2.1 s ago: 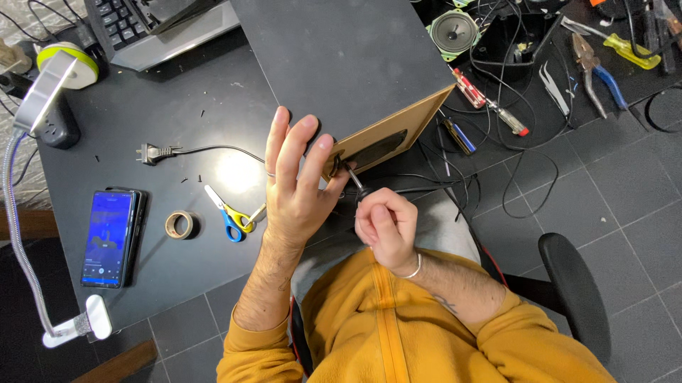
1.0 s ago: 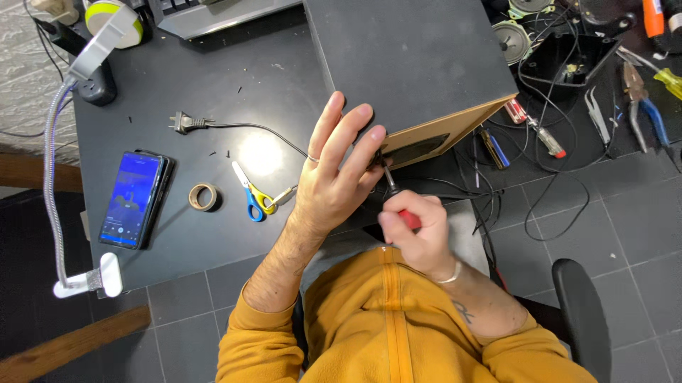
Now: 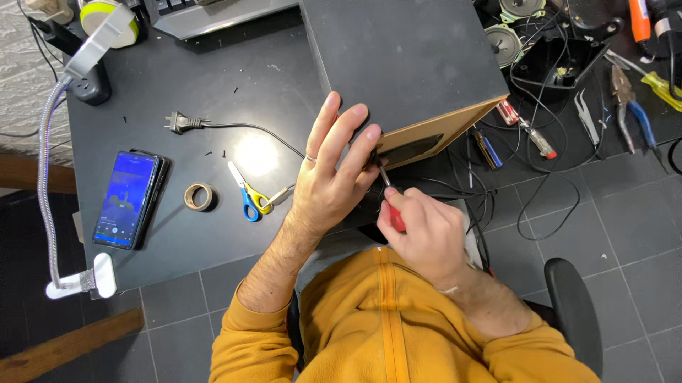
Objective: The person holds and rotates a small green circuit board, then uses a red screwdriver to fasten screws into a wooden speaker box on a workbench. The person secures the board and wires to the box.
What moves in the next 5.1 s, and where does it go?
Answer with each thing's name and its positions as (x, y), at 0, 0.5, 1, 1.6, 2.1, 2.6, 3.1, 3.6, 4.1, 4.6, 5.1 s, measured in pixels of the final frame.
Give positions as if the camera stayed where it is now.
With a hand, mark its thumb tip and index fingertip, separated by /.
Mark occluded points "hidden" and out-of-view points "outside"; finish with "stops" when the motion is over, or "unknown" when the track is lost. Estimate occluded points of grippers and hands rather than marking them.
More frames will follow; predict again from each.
stubby red-handled screwdriver: (393, 205) (399, 204) (397, 208) (393, 195) (395, 205) (386, 190) (386, 197) (390, 207) (389, 206) (387, 206) (385, 190)
left hand: (383, 153)/(378, 125) (376, 153)/(388, 162) (399, 237)/(394, 225) (407, 229)/(426, 225) (400, 228)/(408, 231) (397, 228)/(409, 229) (397, 239)/(414, 229) (391, 231)/(394, 232) (395, 235)/(400, 231) (392, 237)/(404, 230) (397, 228)/(411, 226)
right hand: (388, 204)/(390, 196) (387, 196)/(397, 192) (387, 216)/(399, 207) (406, 196)/(393, 204) (402, 221)/(391, 206) (399, 212)/(383, 204) (400, 214)/(380, 204) (404, 227)/(380, 206) (403, 230)/(383, 204) (395, 224)/(375, 205) (398, 222)/(380, 209)

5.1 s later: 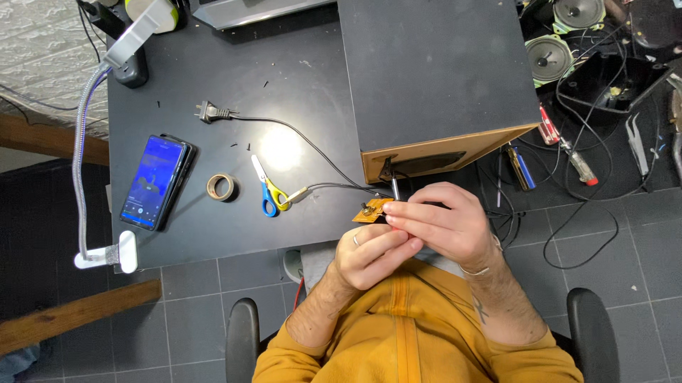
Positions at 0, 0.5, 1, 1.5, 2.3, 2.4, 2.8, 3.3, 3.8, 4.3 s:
stubby red-handled screwdriver: (397, 202) (396, 201) (398, 220) (399, 222) (395, 201) (396, 200) (393, 225) (433, 238) (477, 176) (525, 142)
black wooden speaker box: (435, 81) (435, 81) (435, 81) (435, 81) (435, 81) (435, 81) (435, 81) (435, 81) (431, 61) (463, 44)
left hand: (405, 243)/(421, 242) (408, 243)/(422, 239) (410, 239)/(413, 239) (405, 239)/(412, 242) (402, 243)/(413, 247) (398, 249)/(411, 244) (397, 252)/(389, 245) (415, 269)/(422, 271) (407, 175)/(346, 137) (426, 180)/(406, 130)
right hand: (407, 238)/(390, 221) (404, 236)/(391, 217) (409, 237)/(394, 222) (402, 244)/(387, 218) (404, 239)/(386, 224) (408, 239)/(383, 220) (400, 242)/(401, 227) (448, 230)/(439, 213) (468, 173)/(473, 159) (519, 139)/(523, 125)

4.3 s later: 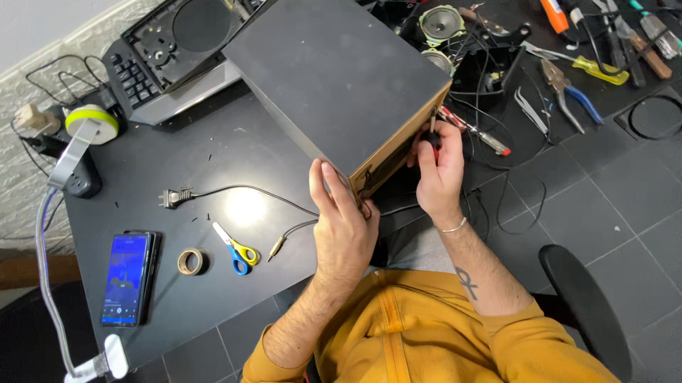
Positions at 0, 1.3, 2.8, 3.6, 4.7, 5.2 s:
stubby red-handled screwdriver: (432, 141) (404, 210) (409, 205) (404, 208) (408, 202) (387, 189)
left hand: (364, 198)/(326, 164) (376, 192)/(311, 148) (362, 163)/(359, 137) stops
right hand: (425, 141)/(425, 129) (392, 208)/(393, 192) (398, 204)/(394, 191) (401, 197)/(379, 189) (393, 206)/(388, 187) (393, 205)/(384, 184)

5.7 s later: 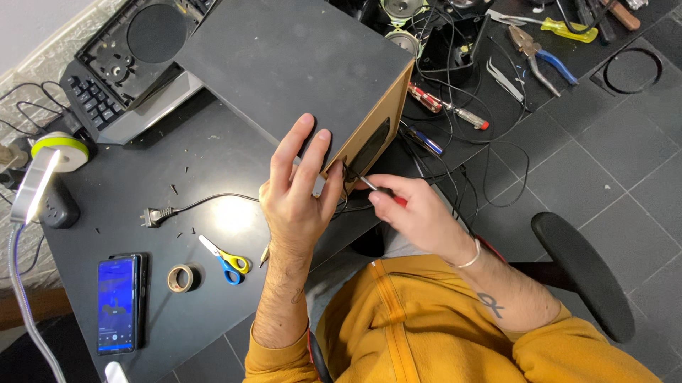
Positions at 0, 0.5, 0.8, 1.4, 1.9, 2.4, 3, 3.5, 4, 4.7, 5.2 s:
stubby red-handled screwdriver: (386, 194) (387, 203) (385, 202) (388, 198) (387, 204) (388, 195) (388, 201) (364, 182) (386, 201) (375, 190) (389, 200)
right hand: (370, 196)/(359, 188) (381, 186)/(358, 184) (370, 199)/(364, 178) (378, 201)/(368, 182) (382, 192)/(359, 185) (378, 203)/(369, 184) (371, 206)/(364, 182) (376, 201)/(365, 179) (381, 200)/(373, 184) (378, 198)/(372, 188) (379, 198)/(378, 184)

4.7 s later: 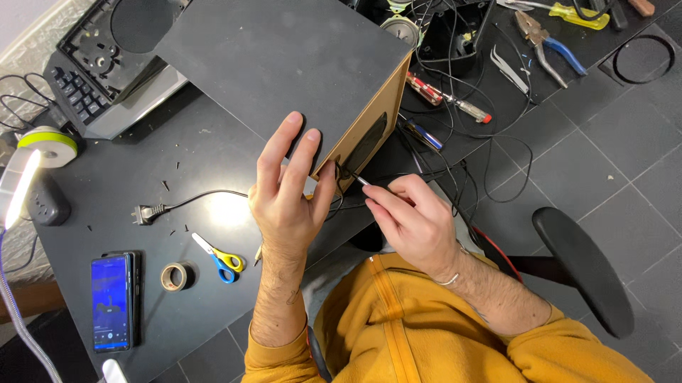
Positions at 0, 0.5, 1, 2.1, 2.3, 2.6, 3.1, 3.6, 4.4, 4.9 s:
stubby red-handled screwdriver: (371, 188) (385, 199) (389, 197) (390, 200) (383, 192) (393, 200) (395, 197) (391, 198) (416, 203) (428, 200)
small black screw: hidden hidden hidden hidden hidden hidden hidden hidden (356, 176) (358, 203)
left hand: (325, 155)/(318, 129) (326, 155)/(317, 129) (325, 154)/(316, 129) (337, 172)/(298, 154) (338, 187)/(285, 179) (357, 198)/(323, 195) (358, 197)/(356, 181) (356, 188)/(363, 174) (357, 178)/(356, 182) (368, 204)/(368, 209)
right hand: (374, 197)/(368, 187) (375, 197)/(374, 182) (379, 197)/(374, 183) (378, 199)/(379, 183) (381, 198)/(374, 196) (379, 199)/(381, 184) (376, 194)/(384, 175) (383, 198)/(374, 205) (396, 197)/(407, 199) (407, 196)/(421, 198)

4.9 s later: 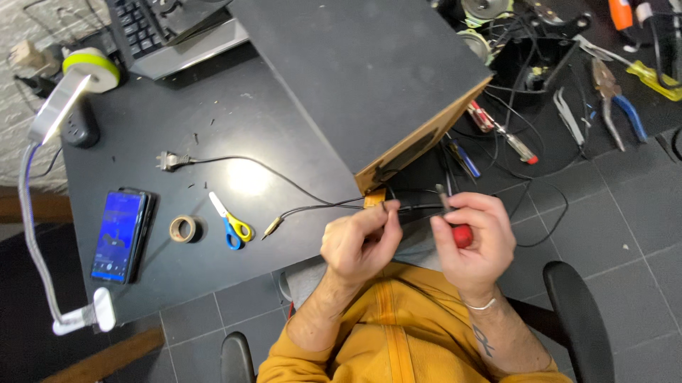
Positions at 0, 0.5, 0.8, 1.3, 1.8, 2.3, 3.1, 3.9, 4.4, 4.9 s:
stubby red-handled screwdriver: (455, 222) (468, 227) (458, 223) (458, 216) (471, 203) (464, 192) (442, 175) (446, 171) (430, 157) (441, 169)
small black screw: (385, 206) (227, 209) (184, 190) hidden hidden hidden hidden hidden hidden hidden
left hand: (393, 211)/(393, 215) (232, 220)/(230, 220) (182, 200)/(183, 194) (178, 154)/(183, 154) (185, 164)/(189, 164) (428, 262)/(431, 240) (448, 228)/(439, 188) (387, 168)/(380, 141) (388, 139)/(384, 115) (385, 138)/(381, 118)
right hand: (434, 213)/(448, 219) (455, 217)/(474, 220) (448, 216)/(463, 216) (442, 211)/(462, 210) (454, 199)/(476, 187) (452, 188)/(462, 177) (433, 176)/(445, 166) (441, 167)/(432, 167) (431, 173)/(434, 154) (433, 167)/(428, 162)

